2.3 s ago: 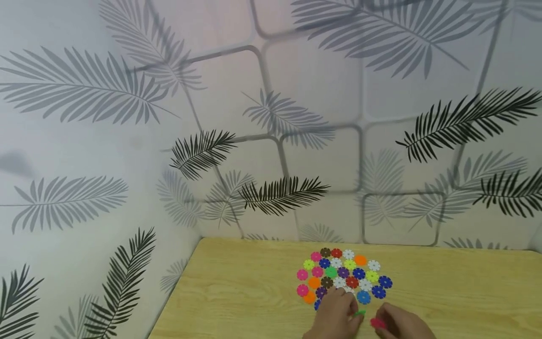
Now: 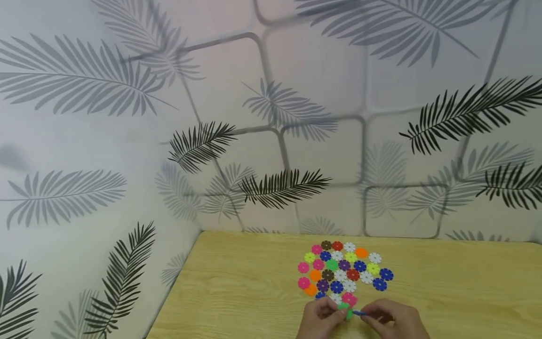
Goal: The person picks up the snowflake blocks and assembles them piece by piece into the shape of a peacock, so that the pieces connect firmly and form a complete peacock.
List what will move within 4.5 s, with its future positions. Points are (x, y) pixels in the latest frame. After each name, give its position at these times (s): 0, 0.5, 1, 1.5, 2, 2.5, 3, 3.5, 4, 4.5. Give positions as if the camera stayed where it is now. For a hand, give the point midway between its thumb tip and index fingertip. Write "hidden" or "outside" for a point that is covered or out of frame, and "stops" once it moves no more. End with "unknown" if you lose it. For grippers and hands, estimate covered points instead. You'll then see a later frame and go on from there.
pink snowflake block: (351, 304) (351, 307) (348, 308) (352, 306) (348, 303) (339, 298) stops
light blue snowflake block: (358, 314) (356, 317) (351, 317) (359, 311) (355, 306) (347, 301) stops
pink snowflake block: (348, 299) (348, 299) (348, 299) (348, 299) (348, 299) (349, 300) (355, 314) (362, 330) (356, 314) (352, 312)
right hand: (356, 305) (351, 307) (350, 307) (350, 295) (349, 289) (345, 294) (350, 304) (355, 319) (352, 303) (350, 300)

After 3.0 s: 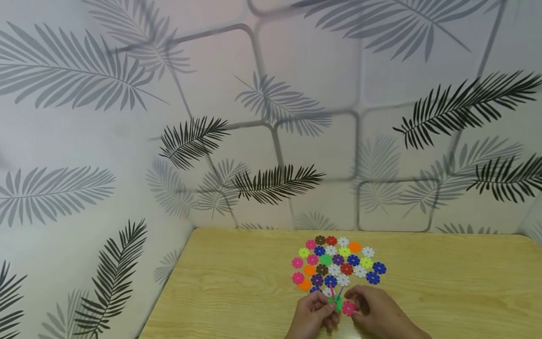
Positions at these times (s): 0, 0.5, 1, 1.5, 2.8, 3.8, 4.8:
pink snowflake block: (349, 308) (356, 323) (350, 308) (346, 305) stops
dark blue snowflake block: (373, 278) (373, 278) (373, 278) (373, 278) (373, 278) (361, 309) (345, 312)
right hand: (343, 298) (348, 312) (345, 297) (343, 294) (345, 286) (353, 299) (342, 305)

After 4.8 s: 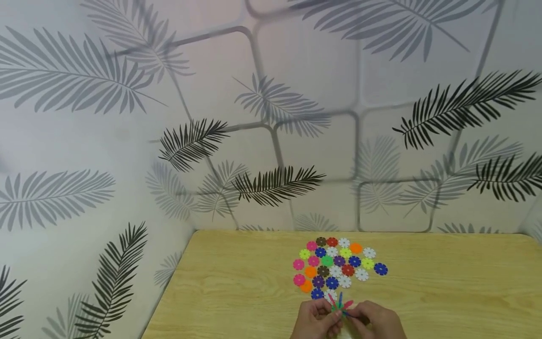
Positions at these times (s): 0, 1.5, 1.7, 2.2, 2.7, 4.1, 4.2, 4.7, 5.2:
pink snowflake block: (331, 299) (350, 305) (350, 306) (350, 305) (353, 310) hidden hidden (351, 312) (349, 312)
light blue snowflake block: (340, 299) (351, 315) (351, 315) (352, 315) (350, 322) (349, 324) stops
pink snowflake block: (347, 304) (346, 323) (346, 323) (348, 322) (343, 327) (342, 329) stops
dark blue snowflake block: (346, 314) (336, 321) (336, 321) (337, 320) (335, 323) (334, 325) (333, 325) stops
white snowflake block: (362, 275) (362, 282) (364, 286) (365, 299) (353, 301) (347, 303) (345, 304) (343, 301) (350, 298)
right hand: (344, 307) (352, 276) (354, 278) (355, 286) (350, 287) (344, 292) (344, 292) (340, 288) (344, 284)

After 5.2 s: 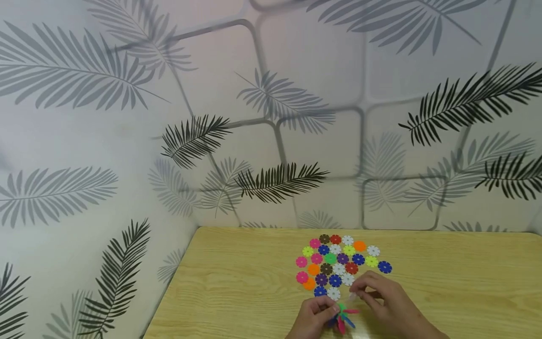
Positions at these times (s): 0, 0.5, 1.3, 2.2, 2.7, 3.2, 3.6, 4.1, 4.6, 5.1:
green snowflake block: (341, 310) (342, 311) (341, 308) (341, 308) (340, 309) (339, 306) (341, 305) (342, 303) stops
pink snowflake block: (352, 311) (353, 315) (350, 308) hidden hidden (350, 304) (348, 302) (350, 300) (333, 286) (332, 292)
light blue snowflake block: (349, 321) (350, 324) (349, 318) (349, 318) (349, 318) (348, 313) (349, 313) (350, 310) (341, 289) (341, 291)
pink snowflake block: (341, 326) (342, 328) (341, 322) (342, 323) (342, 324) (341, 320) (342, 318) (344, 317) (348, 297) (349, 295)
dark blue snowflake block: (333, 322) (333, 323) (334, 320) (334, 321) (334, 322) (332, 317) (334, 315) (335, 314) (346, 307) (350, 306)
white snowflake block: (353, 297) (346, 302) (345, 299) (342, 297) (341, 298) (341, 295) (340, 294) (338, 294) (326, 289) (327, 297)
white snowflake block: (347, 280) (347, 280) (347, 280) (347, 280) (347, 280) (347, 280) (349, 282) (358, 296) (368, 312) (364, 304)
left hand: (335, 297) (337, 298) (336, 297) (336, 297) (336, 296) (335, 293) (334, 291) (333, 288) (336, 284) (338, 290)
right hand: (348, 283) (345, 290) (343, 283) (340, 284) (340, 286) (343, 273) (341, 277) (347, 285) (356, 300) (363, 292)

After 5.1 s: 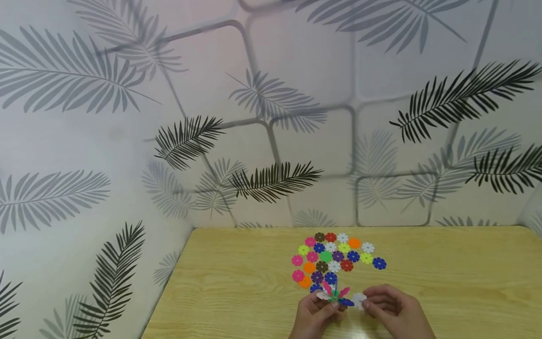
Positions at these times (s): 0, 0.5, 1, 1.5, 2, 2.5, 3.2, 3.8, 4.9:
white snowflake block: (359, 300) (359, 301) (358, 304) (356, 302) (358, 305) (360, 307) stops
dark blue snowflake block: (379, 264) (379, 264) (379, 264) (379, 264) (378, 266) (381, 286) (371, 286) (359, 290) (353, 290)
right hand: (358, 288) (358, 288) (356, 289) (355, 280) (364, 264) (369, 278) (364, 278) (354, 278) (348, 270)

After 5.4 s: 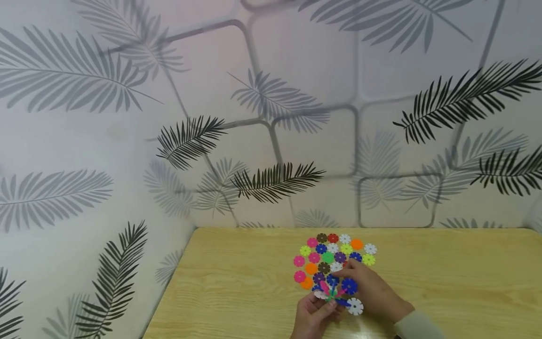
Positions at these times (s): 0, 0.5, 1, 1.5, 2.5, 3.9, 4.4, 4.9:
green snowflake block: (332, 295) (333, 295) (336, 298) (338, 299) (342, 303) (340, 302) (342, 304) (346, 306)
pink snowflake block: (324, 287) (327, 288) (327, 289) (331, 290) (336, 298) (337, 291) (342, 292) (345, 295)
light blue snowflake block: (335, 287) (336, 287) (338, 288) (340, 288) (345, 297) (344, 294) (349, 298) (352, 301)
pink snowflake block: (341, 293) (343, 293) (344, 295) (346, 297) (352, 304) (351, 301) (354, 306) (357, 310)
dark blue snowflake block: (343, 302) (345, 304) (346, 304) (348, 306) (352, 314) (349, 310) (350, 316) (353, 318)
white snowflake block: (320, 294) (322, 295) (324, 296) (326, 296) (330, 301) (330, 295) (333, 296) (336, 297)
white snowflake block: (355, 306) (356, 308) (358, 309) (359, 312) (363, 318) (360, 319) (358, 326) (360, 328)
dark blue snowflake block: (349, 286) (351, 288) (353, 289) (356, 291) (358, 301) (361, 298) (364, 307) (368, 311)
dark blue snowflake block: (333, 280) (339, 278) (346, 275) (354, 273) (345, 288) (350, 283) (358, 290) (361, 294)
yellow snowflake block: (368, 260) (368, 260) (368, 260) (368, 260) (368, 260) (374, 277) (355, 275) (347, 282)
left hand: (333, 285) (335, 286) (335, 287) (337, 286) (340, 293) (339, 292) (338, 296) (339, 298)
right hand: (337, 276) (341, 283) (343, 284) (348, 261) (338, 276) (360, 268) (344, 262) (338, 267)

